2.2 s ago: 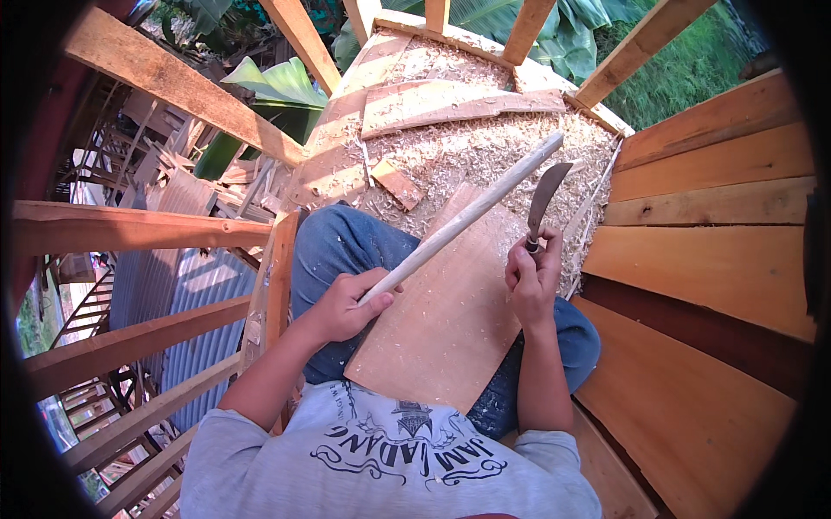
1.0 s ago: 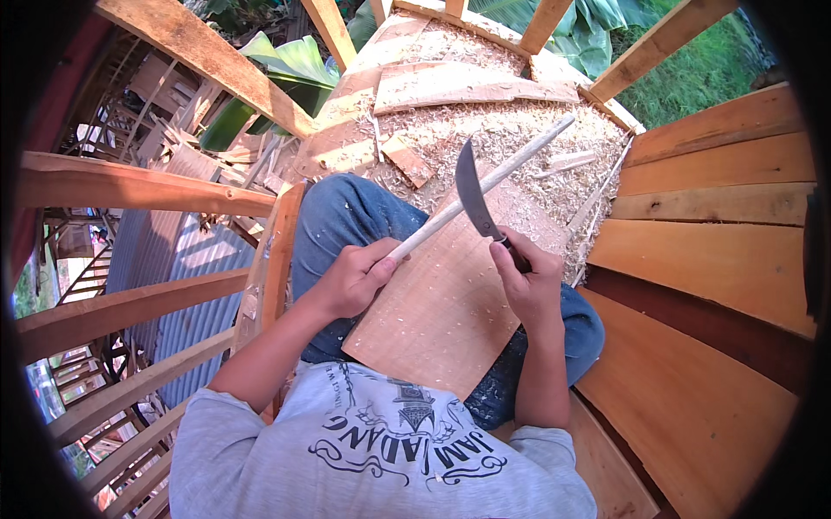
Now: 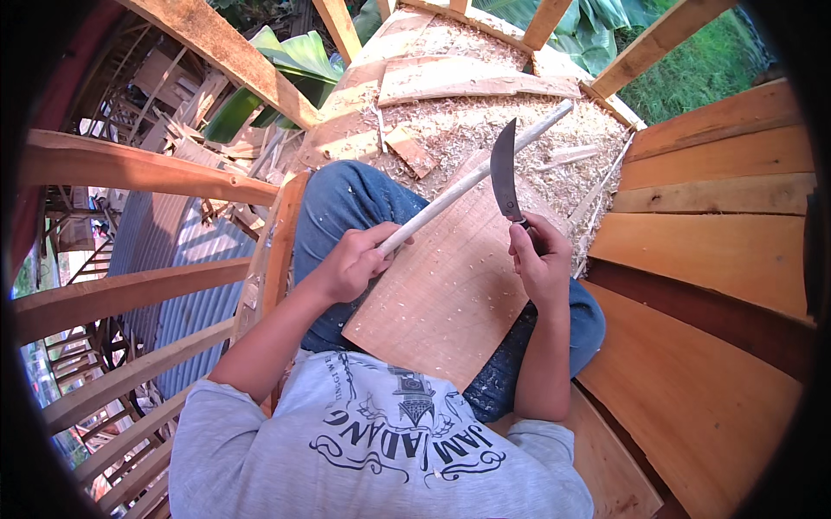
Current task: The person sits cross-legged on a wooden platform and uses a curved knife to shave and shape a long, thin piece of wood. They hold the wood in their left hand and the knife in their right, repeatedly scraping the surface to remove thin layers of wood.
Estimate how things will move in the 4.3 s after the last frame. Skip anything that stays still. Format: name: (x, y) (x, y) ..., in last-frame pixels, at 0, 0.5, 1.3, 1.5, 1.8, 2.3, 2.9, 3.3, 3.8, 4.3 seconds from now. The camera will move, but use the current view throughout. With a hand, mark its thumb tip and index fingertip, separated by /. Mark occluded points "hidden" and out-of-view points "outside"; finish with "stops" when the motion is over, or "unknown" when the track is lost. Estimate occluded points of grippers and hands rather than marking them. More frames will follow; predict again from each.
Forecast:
long thin wooden stick: (467, 184) (468, 192) (487, 194) (495, 196) (508, 209) (505, 201) (503, 213) (495, 199) stops
curved knife: (509, 201) (491, 228) (521, 223) (499, 230) (552, 211) (500, 239) (568, 201) (496, 237) (494, 235) (486, 239)
left hand: (384, 253)/(407, 243) (428, 255)/(444, 232) (443, 293)/(447, 254) (450, 300)/(449, 258) (460, 314)/(457, 271) (460, 305)/(454, 252) (449, 323)/(453, 282) (447, 307)/(449, 263) (447, 317)/(451, 272) (449, 306)/(452, 266)
right hand: (508, 230)/(509, 219) (500, 233)/(509, 242) (520, 234)/(537, 252) (493, 246)/(520, 257) (549, 226)/(557, 249) (494, 249)/(529, 259) (565, 218)/(565, 245) (490, 250)/(526, 263) (506, 237)/(535, 253) (491, 250)/(522, 264)

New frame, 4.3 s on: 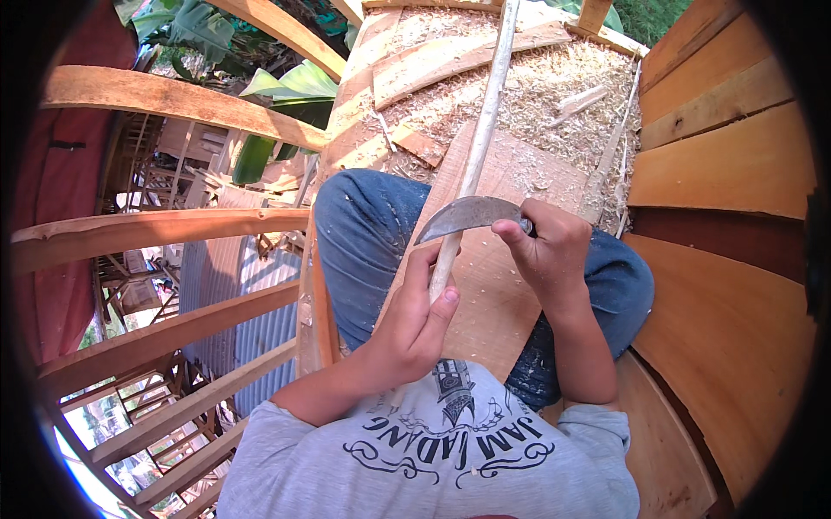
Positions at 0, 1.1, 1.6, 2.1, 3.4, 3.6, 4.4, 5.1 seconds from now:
long thin wooden stick: (473, 166) (469, 163) (537, 213) (477, 164) (467, 162) (504, 189) (484, 142) (528, 170)
curved knife: (484, 211) (491, 211) (602, 125) (490, 212) (491, 196) (612, 119) (500, 192) (556, 178)
left hand: (450, 289)/(452, 248) (452, 287)/(446, 239) (480, 330)/(475, 284) (457, 286)/(456, 244) (452, 283)/(449, 238) (457, 307)/(460, 268) (448, 263)/(434, 231) (476, 281)/(465, 245)
right hand: (487, 222)/(535, 230) (482, 229)/(535, 232) (594, 147)/(599, 181) (487, 228)/(535, 238) (496, 198)/(542, 212) (599, 144)/(605, 178) (493, 208)/(535, 218) (517, 204)/(511, 196)

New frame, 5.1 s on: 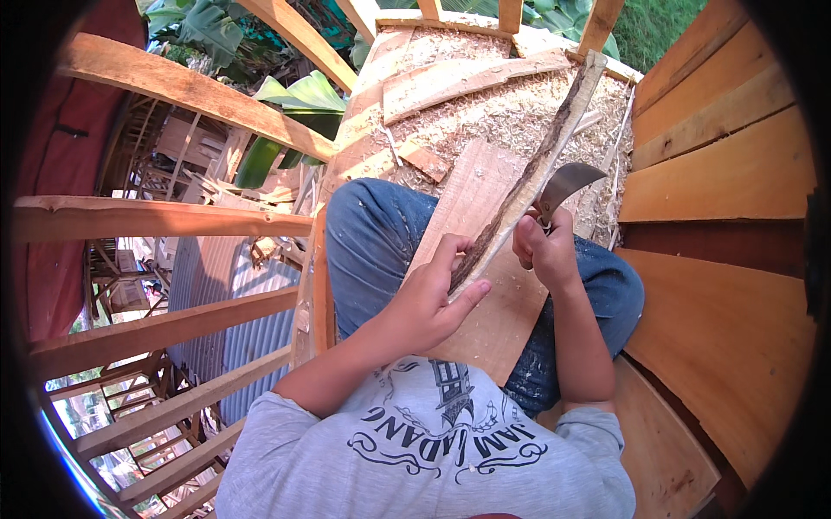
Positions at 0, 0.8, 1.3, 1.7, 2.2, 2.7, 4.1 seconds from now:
long thin wooden stick: (531, 184) (511, 157) (520, 163) (500, 157) (500, 155) (503, 158) (493, 158)
curved knife: (556, 192) (550, 170) (487, 224) (568, 158) (453, 232) (446, 242) (482, 203)
left hand: (482, 283)/(472, 251) (453, 263)/(444, 259) (435, 268)/(428, 263) (417, 266)/(414, 259) (421, 275)/(422, 251) (419, 267)/(427, 245) (425, 274)/(420, 258)
right hand: (521, 214)/(514, 208) (526, 205)/(538, 211) (497, 220)/(518, 222) (531, 190)/(533, 210) (466, 233)/(498, 242) (447, 251)/(486, 256) (475, 222)/(508, 237)

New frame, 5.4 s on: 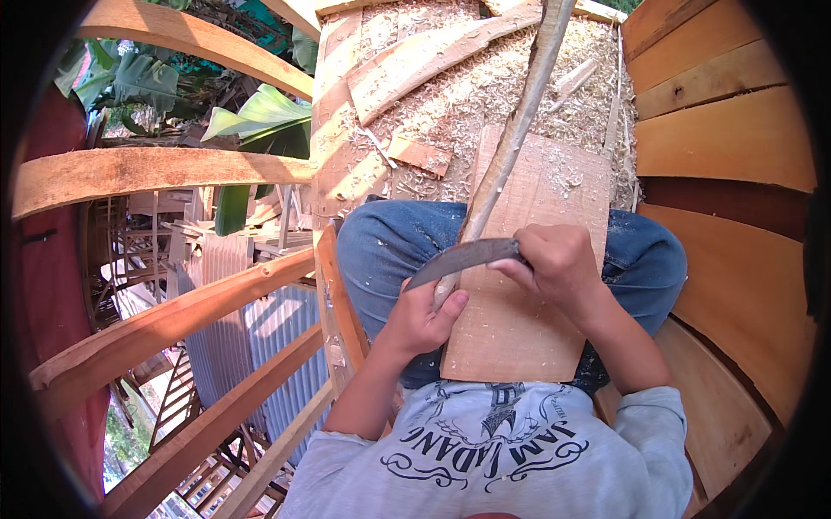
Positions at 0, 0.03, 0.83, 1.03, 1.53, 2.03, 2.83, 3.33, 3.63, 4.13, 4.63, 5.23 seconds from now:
long thin wooden stick: (506, 153) (505, 152) (502, 155) (498, 150) (490, 150) (512, 161) (495, 137) (479, 131) (486, 140) (488, 138) (472, 130) (464, 130)
curved knife: (478, 253) (467, 267) (477, 239) (465, 265) (455, 262) (577, 126) (506, 201) (635, 108) (494, 225) (568, 124) (489, 214) (497, 161)
left hand: (465, 292)/(457, 269) (464, 292)/(455, 269) (466, 297)/(452, 274) (467, 295)/(453, 277) (465, 298)/(448, 282) (467, 301)/(451, 293) (456, 276)/(450, 276) (450, 281)/(446, 278) (457, 279)/(450, 269) (460, 283)/(448, 283) (433, 283)/(437, 294) (437, 285)/(437, 293)
right hand: (498, 249)/(542, 247) (494, 253)/(537, 250) (503, 233)/(545, 230) (493, 244)/(536, 240) (488, 231)/(527, 226) (577, 151)/(578, 193) (509, 218)/(562, 217) (621, 135)/(626, 169) (497, 247)/(551, 242) (569, 147)/(600, 167) (497, 234)/(548, 234) (528, 147)/(570, 168)

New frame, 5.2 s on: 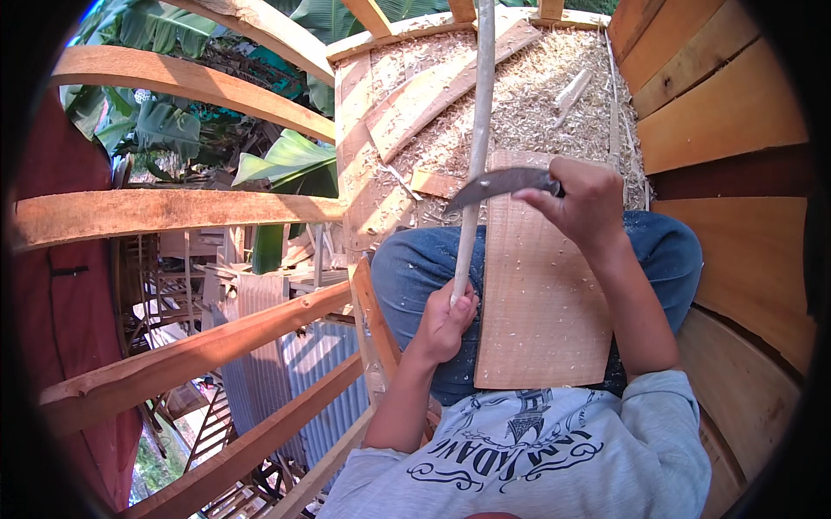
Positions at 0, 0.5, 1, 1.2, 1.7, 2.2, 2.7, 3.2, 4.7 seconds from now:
long thin wooden stick: (478, 156) (448, 168) (509, 150) (518, 162) (518, 174) (561, 211) (561, 228) (556, 256) (537, 262)
curved knife: (510, 180) (554, 180) (511, 246) (524, 238) (550, 260) (634, 145) (601, 221) (596, 274) (527, 320)
left hand: (466, 298)/(468, 308) (429, 284)/(469, 279) (475, 307)/(492, 280) (497, 330)/(495, 292) (478, 343)/(499, 315) (508, 378)/(510, 341) (510, 377)/(511, 355) (534, 328)/(528, 348) (536, 356)/(523, 359)
right hand: (535, 164)/(578, 178) (554, 197)/(582, 212) (515, 266)/(563, 255) (531, 246)/(583, 235) (556, 275)/(595, 266) (631, 175)/(652, 198) (566, 261)/(557, 257) (582, 296)/(580, 292) (558, 294)/(589, 281)

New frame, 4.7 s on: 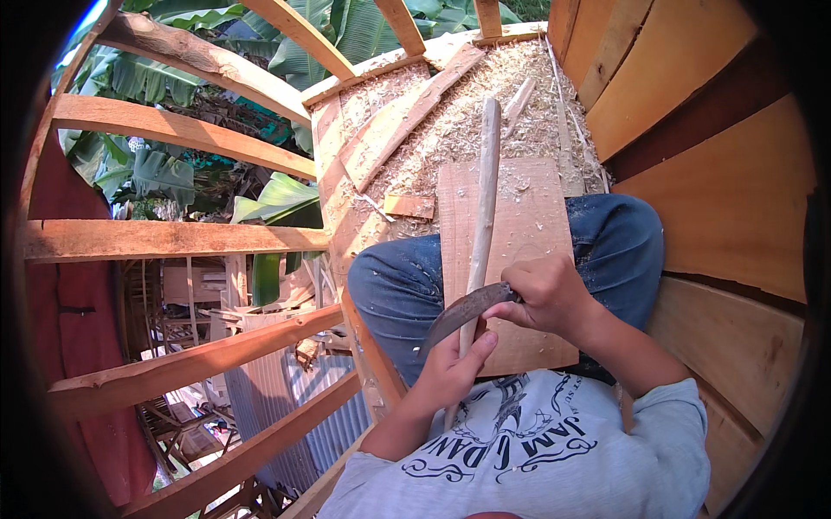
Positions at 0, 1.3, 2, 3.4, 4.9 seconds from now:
long thin wooden stick: (480, 252) (467, 248) (472, 253) (570, 263) (537, 254)
curved knife: (476, 302) (529, 248) (622, 139) (606, 110) (585, 104)
left hand: (492, 336)/(482, 341) (495, 336)/(472, 332) (499, 345)/(478, 345) (532, 363)/(511, 356) (531, 381)/(508, 370)
right hand: (496, 273)/(533, 262) (532, 260)/(555, 272) (611, 159)/(621, 196) (594, 133)/(607, 169) (582, 129)/(597, 166)

